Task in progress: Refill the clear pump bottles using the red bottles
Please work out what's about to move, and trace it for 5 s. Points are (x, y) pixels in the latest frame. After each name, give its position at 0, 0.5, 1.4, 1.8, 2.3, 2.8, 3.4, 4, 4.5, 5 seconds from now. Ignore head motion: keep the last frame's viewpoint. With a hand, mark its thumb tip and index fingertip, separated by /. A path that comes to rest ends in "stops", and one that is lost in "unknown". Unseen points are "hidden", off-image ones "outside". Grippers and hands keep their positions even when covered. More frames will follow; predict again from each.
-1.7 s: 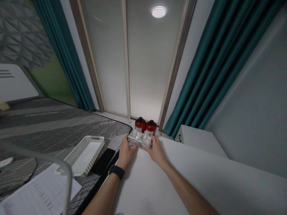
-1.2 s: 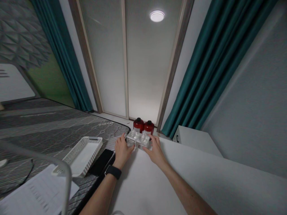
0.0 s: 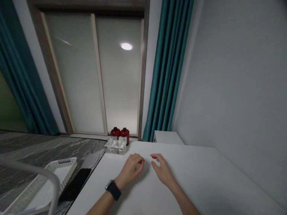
left hand: (142, 163)/(144, 164) (142, 171)/(144, 173) stops
right hand: (153, 162)/(150, 156) (153, 169)/(150, 167) (153, 172)/(148, 169) (153, 173)/(148, 170) (153, 175)/(148, 171) (153, 174)/(148, 177) stops

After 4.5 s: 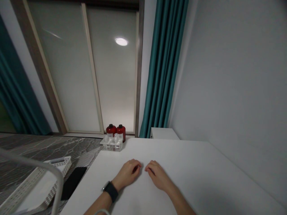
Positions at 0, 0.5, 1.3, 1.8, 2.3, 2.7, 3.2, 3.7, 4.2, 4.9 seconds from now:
clear square pump bottle: (117, 145) (117, 145) (117, 145) (117, 145) (118, 145) (119, 147) (125, 156) (123, 159) (119, 162) (120, 162)
red bottle with black cap: (121, 133) (121, 133) (121, 133) (121, 133) (121, 133) (121, 133) (121, 133) (121, 133) (120, 135) (123, 139)
white pump head with tube: hidden hidden hidden hidden hidden hidden (126, 149) (124, 152) (121, 155) (122, 155)
left hand: (138, 168)/(141, 170) (138, 167)/(141, 170) (121, 155)/(123, 156) (110, 150)/(111, 149) (108, 149)/(110, 149) (110, 149)/(111, 147) (123, 159)/(124, 149) (123, 165)/(122, 153) (119, 170)/(118, 157) (118, 170)/(119, 157)
right hand: (149, 169)/(145, 173) (148, 169)/(144, 173) (144, 174)/(138, 173) (122, 153)/(120, 144) (119, 148)/(119, 142) (121, 150)/(121, 145) (128, 161)/(127, 155) (131, 151)/(128, 151) (121, 132)/(125, 126) (123, 136)/(128, 128)

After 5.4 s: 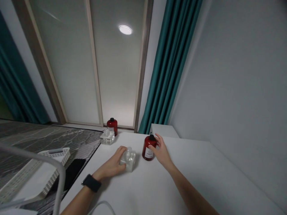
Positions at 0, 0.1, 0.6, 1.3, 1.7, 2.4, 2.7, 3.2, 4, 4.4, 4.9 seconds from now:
clear square pump bottle: (128, 161) (131, 160) (139, 160) (141, 160) (141, 160) (140, 163) (140, 164) (141, 165) (146, 167) stops
red bottle with black cap: (149, 148) (153, 150) (160, 149) (161, 146) stops
white pump head with tube: (129, 152) (132, 151) (140, 152) (141, 152) (142, 152) (142, 154) (142, 156) (142, 157) (147, 158) stops
left hand: (124, 166)/(130, 153) (126, 165)/(133, 152) (136, 165)/(140, 154) (140, 164)/(141, 152) (140, 165)/(141, 152) (142, 159)/(143, 154) (143, 161)/(145, 160) (144, 160)/(140, 161) (145, 170)/(143, 157) (148, 173)/(145, 159) (146, 174)/(145, 158)
right hand: (150, 145)/(155, 135) (154, 147)/(159, 136) (160, 146)/(166, 137) (160, 144)/(165, 136) (167, 148)/(168, 141) (141, 173)/(147, 148) (141, 175)/(147, 149) (141, 176)/(147, 149) (149, 165)/(147, 153) (149, 165)/(149, 152) (149, 166)/(150, 149)

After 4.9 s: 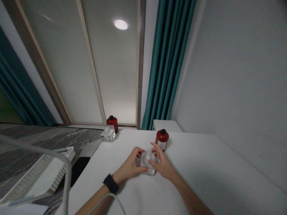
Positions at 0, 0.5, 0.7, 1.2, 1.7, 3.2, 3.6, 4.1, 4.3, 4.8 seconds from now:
white pump head with tube: (149, 154) (148, 154) (149, 154) (149, 154) (149, 154) (162, 148) stops
right hand: (150, 161)/(150, 144) (154, 164)/(150, 145) (149, 164)/(149, 145) (155, 160)/(152, 143) (147, 161)/(149, 145) (158, 150)/(162, 140) (159, 149)/(163, 139) stops

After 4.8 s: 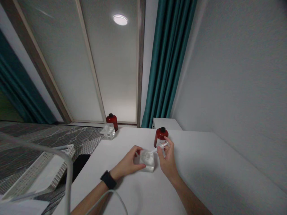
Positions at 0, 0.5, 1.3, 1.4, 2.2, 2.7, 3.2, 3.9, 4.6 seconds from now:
white pump head with tube: (163, 145) (162, 146) (162, 146) (162, 146) (150, 153) (138, 143) (136, 146) (135, 146) (131, 143)
left hand: (144, 166)/(144, 153) (144, 166)/(144, 153) (144, 166)/(144, 153) (144, 166)/(144, 153) (143, 158)/(144, 156) (132, 147)/(132, 147) (131, 149)/(130, 150) (128, 149)/(128, 149) (125, 147)/(125, 146)
right hand: (159, 146)/(164, 137) (158, 147)/(162, 138) (157, 147)/(161, 137) (158, 147)/(162, 137) (146, 155)/(150, 144) (152, 152)/(156, 138) (150, 154)/(153, 140) (148, 158)/(149, 143) (148, 160)/(148, 144)

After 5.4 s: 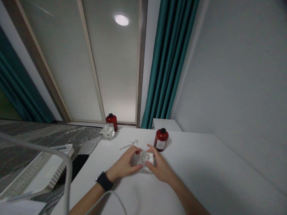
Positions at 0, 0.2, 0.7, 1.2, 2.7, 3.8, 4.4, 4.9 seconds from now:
clear square pump bottle: (146, 161) (146, 161) (147, 161) (146, 162) (145, 165) (157, 151) (159, 149) (159, 150)
red bottle with black cap: (161, 140) (161, 140) (161, 140) (160, 139) (131, 147) (134, 149) (134, 150) (134, 152)
left hand: (142, 165)/(142, 153) (141, 165)/(142, 153) (140, 165)/(142, 153) (140, 165)/(142, 153) (132, 153)/(129, 135) (135, 152)/(130, 138) (135, 151)/(130, 138) (135, 151)/(132, 140)
right hand: (147, 162)/(147, 145) (147, 162)/(146, 147) (167, 142)/(164, 138) (158, 135)/(164, 132) (137, 156)/(139, 132) (155, 156)/(159, 138) (158, 153)/(162, 137) (166, 145)/(165, 136)

